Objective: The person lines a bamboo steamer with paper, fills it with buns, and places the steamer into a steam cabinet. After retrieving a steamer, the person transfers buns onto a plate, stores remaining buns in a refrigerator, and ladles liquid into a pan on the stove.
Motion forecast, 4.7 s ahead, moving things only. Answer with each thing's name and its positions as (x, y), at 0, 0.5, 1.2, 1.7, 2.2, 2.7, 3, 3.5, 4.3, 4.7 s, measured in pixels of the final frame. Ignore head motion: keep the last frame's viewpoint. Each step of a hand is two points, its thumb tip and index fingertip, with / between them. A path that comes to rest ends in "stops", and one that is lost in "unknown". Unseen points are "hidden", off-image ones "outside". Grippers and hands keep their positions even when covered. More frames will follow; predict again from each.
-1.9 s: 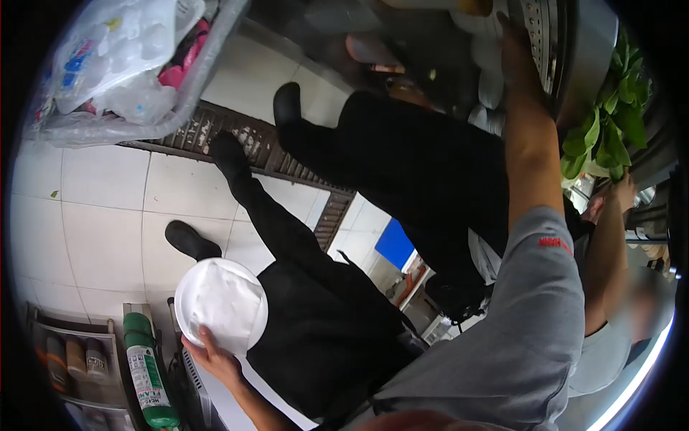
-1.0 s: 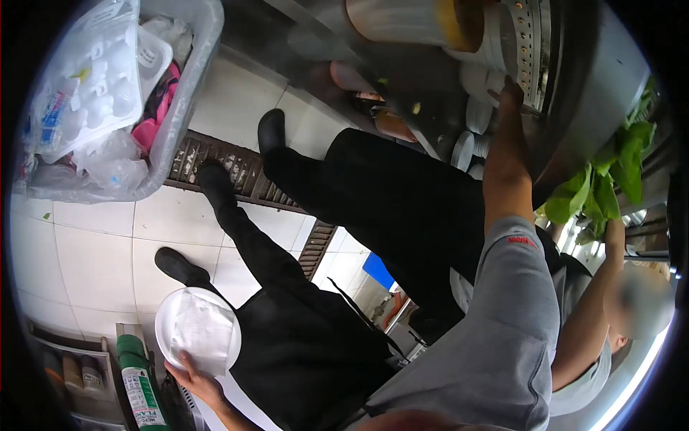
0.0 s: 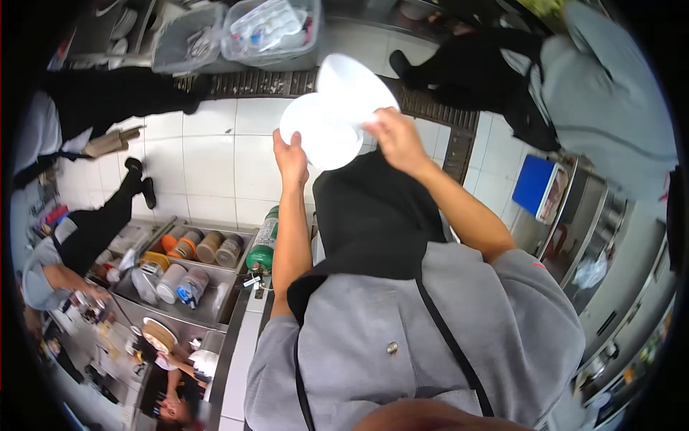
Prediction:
white plate with paper liner: (319, 133) (467, 193) hidden hidden hidden (627, 104) (627, 76) (607, 26) hidden hidden
white bowl: (354, 91) (518, 194) (587, 250) (594, 226) (634, 154) (632, 110) (631, 79) hidden hidden hidden
left hand: (296, 132)/(292, 125) (480, 169)/(475, 159) (568, 222)/(566, 225) (593, 214)/(590, 214) (627, 131)/(623, 134) (632, 98)/(627, 98) (626, 68)/(623, 68) unknown
right hand: (371, 123)/(371, 123) (486, 213)/(487, 210) (579, 243)/(579, 244) (594, 237)/(589, 233) (629, 159)/(626, 154) (628, 116)/(624, 113) (628, 83)/(624, 80) unknown

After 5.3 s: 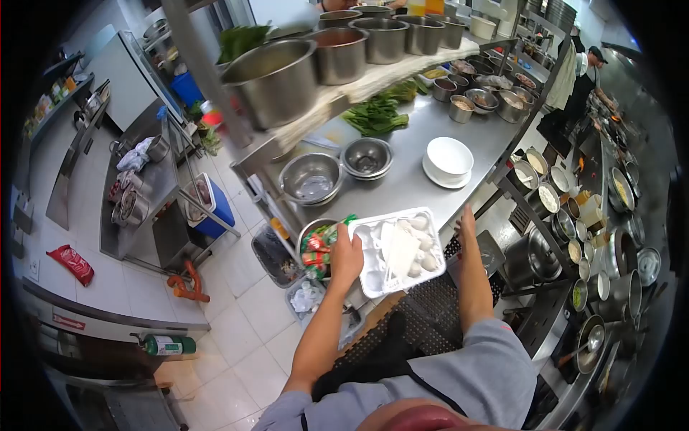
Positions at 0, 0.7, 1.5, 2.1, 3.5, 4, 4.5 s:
white plastic tray of buns: (397, 251) (227, 331) (172, 175) (220, 116) (222, 58) (216, 51) (209, 30)
gray refrigerator door: hidden hidden hidden hidden (211, 35) (211, 32) (196, 31)
left hand: (354, 237)/(346, 229) (190, 298)/(196, 302) (159, 177)/(164, 177) (210, 113)/(215, 115) (212, 31)/(212, 33) (213, 24)/(212, 25) (192, 34)/(190, 36)
right hand: (466, 204)/(466, 206) (240, 317)/(242, 317) (184, 151)/(186, 154) (226, 102)/(228, 105) (226, 55)/(227, 56) (219, 48)/(221, 49) (212, 30)/(214, 30)

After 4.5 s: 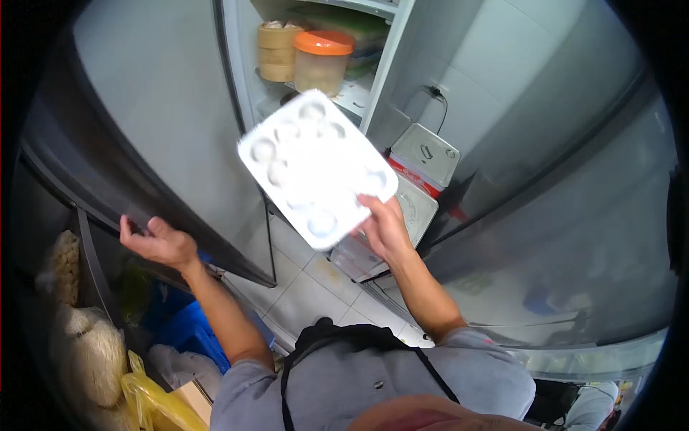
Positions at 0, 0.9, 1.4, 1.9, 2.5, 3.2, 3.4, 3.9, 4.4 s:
white plastic tray of buns: (318, 168) outside hidden hidden hidden hidden hidden hidden hidden
gray refrigerator door: (162, 140) (174, 89) hidden hidden hidden hidden hidden hidden hidden
left hand: (149, 216)/(124, 212) (218, 202)/(179, 203) (430, 359)/(439, 354) (462, 367)/(458, 364) outside outside outside outside outside
right hand: (364, 196)/(362, 175) (336, 219)/(356, 186) (448, 373)/(451, 371) outside outside outside outside unknown

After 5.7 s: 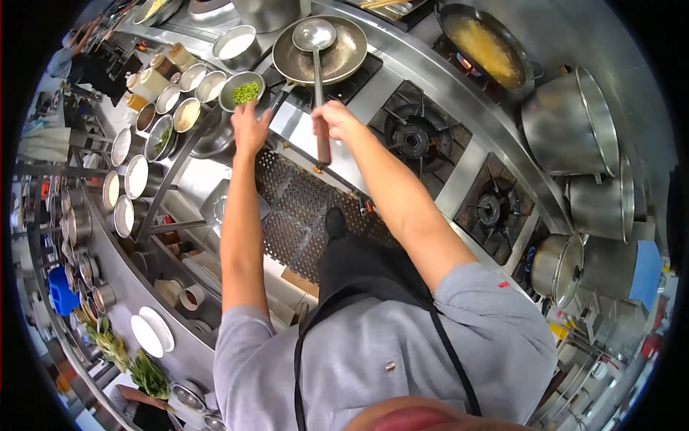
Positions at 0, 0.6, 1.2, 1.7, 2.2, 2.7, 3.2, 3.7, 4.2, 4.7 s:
frying pan with black handle: (320, 52) (400, 118) (575, 237) (609, 263) (613, 266) (611, 261) (608, 257) (604, 250) (601, 246) (554, 236)
long steel ladle with wooden handle: (318, 81) (632, 237) (645, 245) (639, 243) (632, 265) (621, 292) (645, 239) (640, 236) (647, 266) (572, 269)
left hand: (270, 113)/(258, 106) (349, 214)/(347, 212) (510, 287)/(509, 282) (566, 295)/(566, 290) (587, 289)/(585, 285) (588, 288)/(586, 284) (580, 289)/(579, 284) (578, 286)/(576, 280) (575, 282)/(573, 279) (518, 284)/(515, 279)
right hand: (312, 107)/(316, 109) (611, 287)/(617, 283) (647, 257)/(647, 260) (640, 256)/(639, 259) (648, 305)/(646, 307) (622, 315)/(629, 304) (654, 263)/(655, 264) (641, 259)/(644, 254) (652, 307)/(653, 302) (584, 299)/(591, 287)

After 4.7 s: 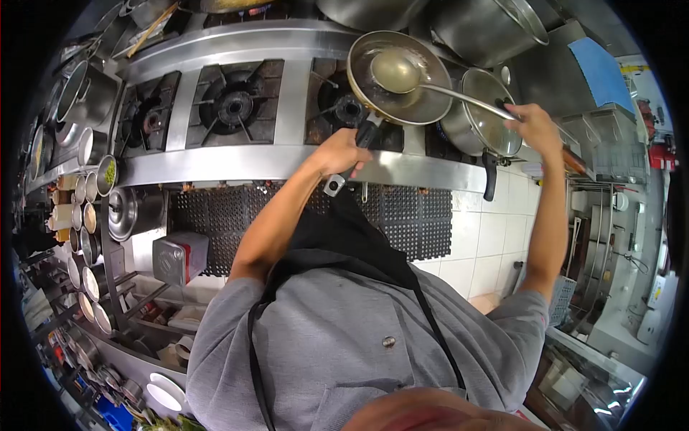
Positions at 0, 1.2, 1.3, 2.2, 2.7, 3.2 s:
frying pan with black handle: (399, 78) (370, 105) stops
long steel ladle with wooden handle: (463, 97) (419, 125) (400, 123) (286, 173) (396, 126) (454, 126)
red long-nosed lighter: hidden hidden hidden outside (282, 300) (321, 138)
left hand: (372, 158)/(364, 155) (302, 191)/(315, 202) (320, 240)/(311, 241) outside (299, 321)/(280, 307) (312, 153)/(314, 135)
right hand: (510, 122)/(511, 102) (442, 180)/(447, 172) (417, 178)/(420, 169) (305, 201)/(317, 196) (396, 160)/(402, 152) (462, 182)/(464, 179)

